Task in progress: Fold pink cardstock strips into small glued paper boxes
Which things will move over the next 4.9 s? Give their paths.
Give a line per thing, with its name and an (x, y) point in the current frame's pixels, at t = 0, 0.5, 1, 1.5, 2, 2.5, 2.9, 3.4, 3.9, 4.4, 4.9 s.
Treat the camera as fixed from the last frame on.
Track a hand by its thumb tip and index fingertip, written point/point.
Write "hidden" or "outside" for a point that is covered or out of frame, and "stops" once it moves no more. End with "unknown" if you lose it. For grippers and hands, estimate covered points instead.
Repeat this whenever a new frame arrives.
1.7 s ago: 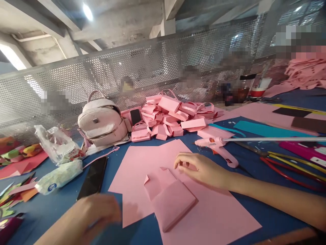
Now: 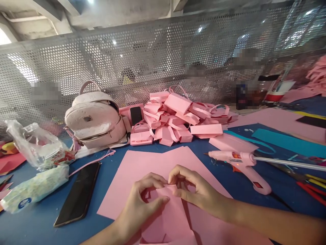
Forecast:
partly folded pink paper box: (167, 222) (165, 222) (163, 219) (161, 213) (161, 211) (162, 212) (162, 215) (162, 217) stops
left hand: (169, 196)/(166, 195) (170, 202)/(167, 200) (168, 197)/(165, 197) (161, 183)/(159, 188) (160, 182)/(158, 188) (161, 182)/(158, 189) (163, 186)/(160, 190) (165, 190)/(164, 195) (164, 190)/(160, 196) (160, 184)/(160, 185) (157, 184)/(156, 190)
right hand: (171, 191)/(172, 187) (176, 195)/(178, 197) (171, 191)/(177, 192) (173, 177)/(168, 179) (172, 179)/(161, 172) (171, 182)/(161, 176) (172, 186)/(164, 186) (167, 192)/(166, 193) (165, 187)/(170, 193) (163, 189)/(166, 194) (165, 185)/(166, 187)

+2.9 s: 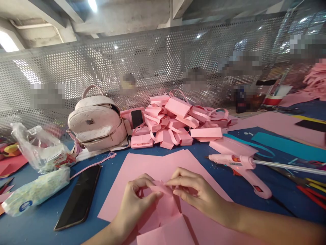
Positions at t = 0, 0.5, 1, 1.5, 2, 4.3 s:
partly folded pink paper box: (163, 219) (163, 221) (163, 223) (162, 223) (162, 225) (156, 213)
left hand: (163, 189)/(161, 194) (165, 193)/(164, 198) (165, 194)/(161, 199) (160, 187)/(160, 188) (157, 187)/(156, 193) (155, 183)/(151, 182)
right hand: (172, 189)/(164, 189) (168, 195)/(167, 196) (165, 190)/(170, 197) (163, 192)/(167, 197) (166, 188)/(167, 190) (229, 166)/(224, 166)

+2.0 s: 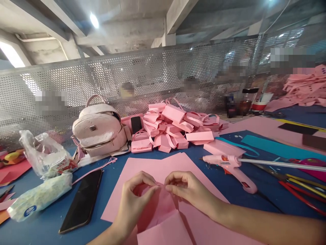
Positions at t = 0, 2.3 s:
partly folded pink paper box: (161, 218) (156, 209)
left hand: (156, 185)/(156, 190) (155, 181)/(151, 182)
right hand: (164, 185)/(165, 188) (218, 164)/(214, 165)

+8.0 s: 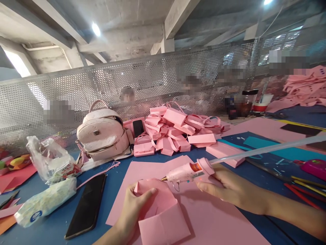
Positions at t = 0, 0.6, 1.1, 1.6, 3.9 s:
right hand: (196, 177)/(201, 187) (191, 179)/(197, 187) (192, 178)/(209, 189) stops

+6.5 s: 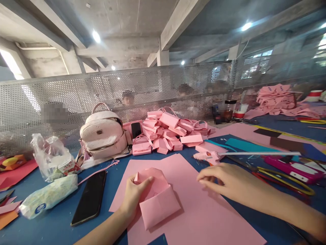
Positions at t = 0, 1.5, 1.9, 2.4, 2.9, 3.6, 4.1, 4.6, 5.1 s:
partly folded pink paper box: (156, 199) (160, 187) (154, 177) stops
left hand: (155, 176)/(152, 180) (161, 178)/(164, 168) (158, 191)/(159, 197) (153, 199)/(161, 194) (151, 200)/(163, 193) (157, 198)/(162, 195) (157, 194)/(160, 196) (155, 191)/(159, 192) (154, 189)/(160, 190)
right hand: (201, 181)/(204, 187) (171, 185)/(166, 188) (171, 186)/(167, 190) (172, 184)/(165, 188) (168, 188)/(165, 195) (167, 187)/(165, 193) (168, 184)/(165, 189) (169, 188)/(167, 188) (167, 186)/(168, 188)

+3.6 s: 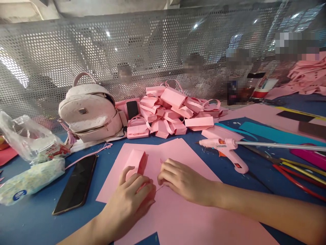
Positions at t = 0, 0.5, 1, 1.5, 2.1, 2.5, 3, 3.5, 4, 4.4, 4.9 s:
left hand: (151, 193)/(157, 190) (151, 188)/(155, 191) (149, 185)/(153, 187) (148, 184)/(155, 187) (148, 185)/(152, 190) (149, 185)/(152, 190) (152, 185)/(153, 190) (161, 192)/(154, 188) (151, 189)/(148, 184) (143, 178)/(147, 184) (142, 180)/(146, 187)

